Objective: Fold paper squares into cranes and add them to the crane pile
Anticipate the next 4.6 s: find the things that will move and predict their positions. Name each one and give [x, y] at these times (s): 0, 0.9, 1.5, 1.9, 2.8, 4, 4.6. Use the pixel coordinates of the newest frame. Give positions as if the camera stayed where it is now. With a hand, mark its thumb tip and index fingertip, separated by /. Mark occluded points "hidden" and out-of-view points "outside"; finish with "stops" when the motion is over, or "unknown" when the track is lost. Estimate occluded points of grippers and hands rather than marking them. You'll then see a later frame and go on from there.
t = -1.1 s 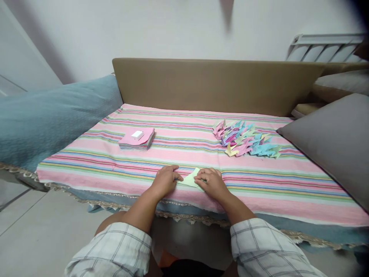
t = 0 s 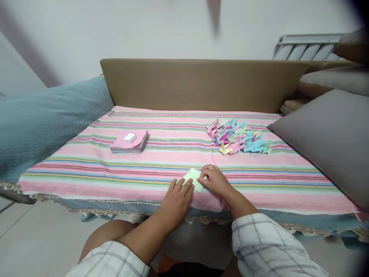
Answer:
left hand: [188, 199]/[195, 187] [190, 197]/[197, 186] [190, 198]/[197, 186] [190, 202]/[197, 186] [192, 207]/[197, 186] [191, 205]/[197, 186] [192, 198]/[198, 186]
right hand: [199, 179]/[200, 179] [199, 182]/[205, 176] [211, 169]/[208, 168] [200, 178]/[199, 168] [198, 173]/[198, 174] [198, 172]/[201, 177] [198, 170]/[200, 177]

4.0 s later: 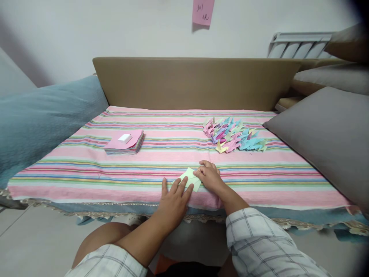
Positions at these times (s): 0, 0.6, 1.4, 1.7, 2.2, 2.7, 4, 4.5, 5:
light green origami paper: [191, 178] [192, 178] [191, 177] [193, 178] [193, 178] [194, 180] [187, 184] stops
left hand: [188, 204]/[194, 185] [189, 198]/[194, 186] [189, 194]/[195, 180] [189, 196]/[195, 180] [188, 196]/[195, 180] [189, 174]/[192, 171] [193, 174]/[191, 174] stops
right hand: [194, 172]/[198, 177] [195, 170]/[197, 176] [194, 170]/[196, 175] [201, 166]/[199, 170] [202, 175]/[199, 172] [200, 170]/[197, 170] [195, 172]/[194, 165] stops

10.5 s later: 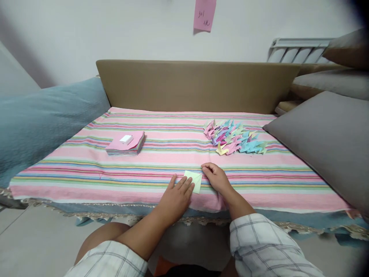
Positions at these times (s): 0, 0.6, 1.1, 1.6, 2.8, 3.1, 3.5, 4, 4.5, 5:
light green origami paper: [193, 180] [193, 180] [193, 178] [193, 177] [192, 177] [192, 178] [192, 177] [191, 177] [189, 179] [185, 181]
left hand: [191, 198]/[196, 185] [189, 205]/[197, 186] [186, 204]/[196, 184] stops
right hand: [204, 167]/[201, 166] [199, 175]/[196, 174] [201, 175]/[197, 173] [201, 177]/[197, 173] [197, 179]/[199, 178] [198, 177]/[200, 176] [210, 169]/[206, 168] [196, 179]/[193, 175] [197, 179]/[190, 177] [198, 179]/[191, 183]

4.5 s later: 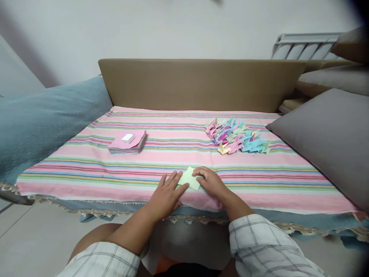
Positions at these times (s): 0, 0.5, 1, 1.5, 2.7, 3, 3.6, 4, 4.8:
left hand: [179, 204]/[188, 185] [169, 203]/[177, 185] [167, 193]/[168, 186] [185, 192]/[187, 186] [184, 180]/[188, 173] [191, 203]/[195, 180] [186, 204]/[194, 181] [187, 204]/[195, 182] [196, 196]/[191, 180]
right hand: [198, 178]/[192, 176] [199, 178]/[192, 182] [200, 179]/[192, 183] [200, 180]/[192, 181] [197, 173]/[196, 168] [198, 173]/[195, 169] [196, 176]/[188, 169] [211, 172]/[201, 170] [200, 179]/[195, 174]

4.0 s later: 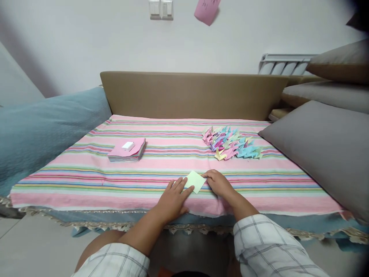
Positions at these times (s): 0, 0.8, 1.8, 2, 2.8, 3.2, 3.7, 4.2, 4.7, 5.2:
light green origami paper: [195, 182] [192, 188] [187, 186] [187, 186] [187, 185] [184, 185] stops
left hand: [187, 210]/[194, 187] [196, 202]/[190, 186] [179, 188]/[181, 184] [178, 188]/[181, 185] [179, 181]/[178, 186] [178, 179]/[177, 181] [177, 176]/[176, 172] [175, 184]/[178, 184] [176, 185]/[179, 184] [179, 186]/[182, 181]
right hand: [209, 178]/[200, 176] [200, 185]/[194, 180] [193, 183]/[192, 185] [194, 185]/[193, 184] [191, 180]/[196, 184] [192, 180]/[191, 184] [188, 184]/[185, 180] [188, 185]/[185, 180] stops

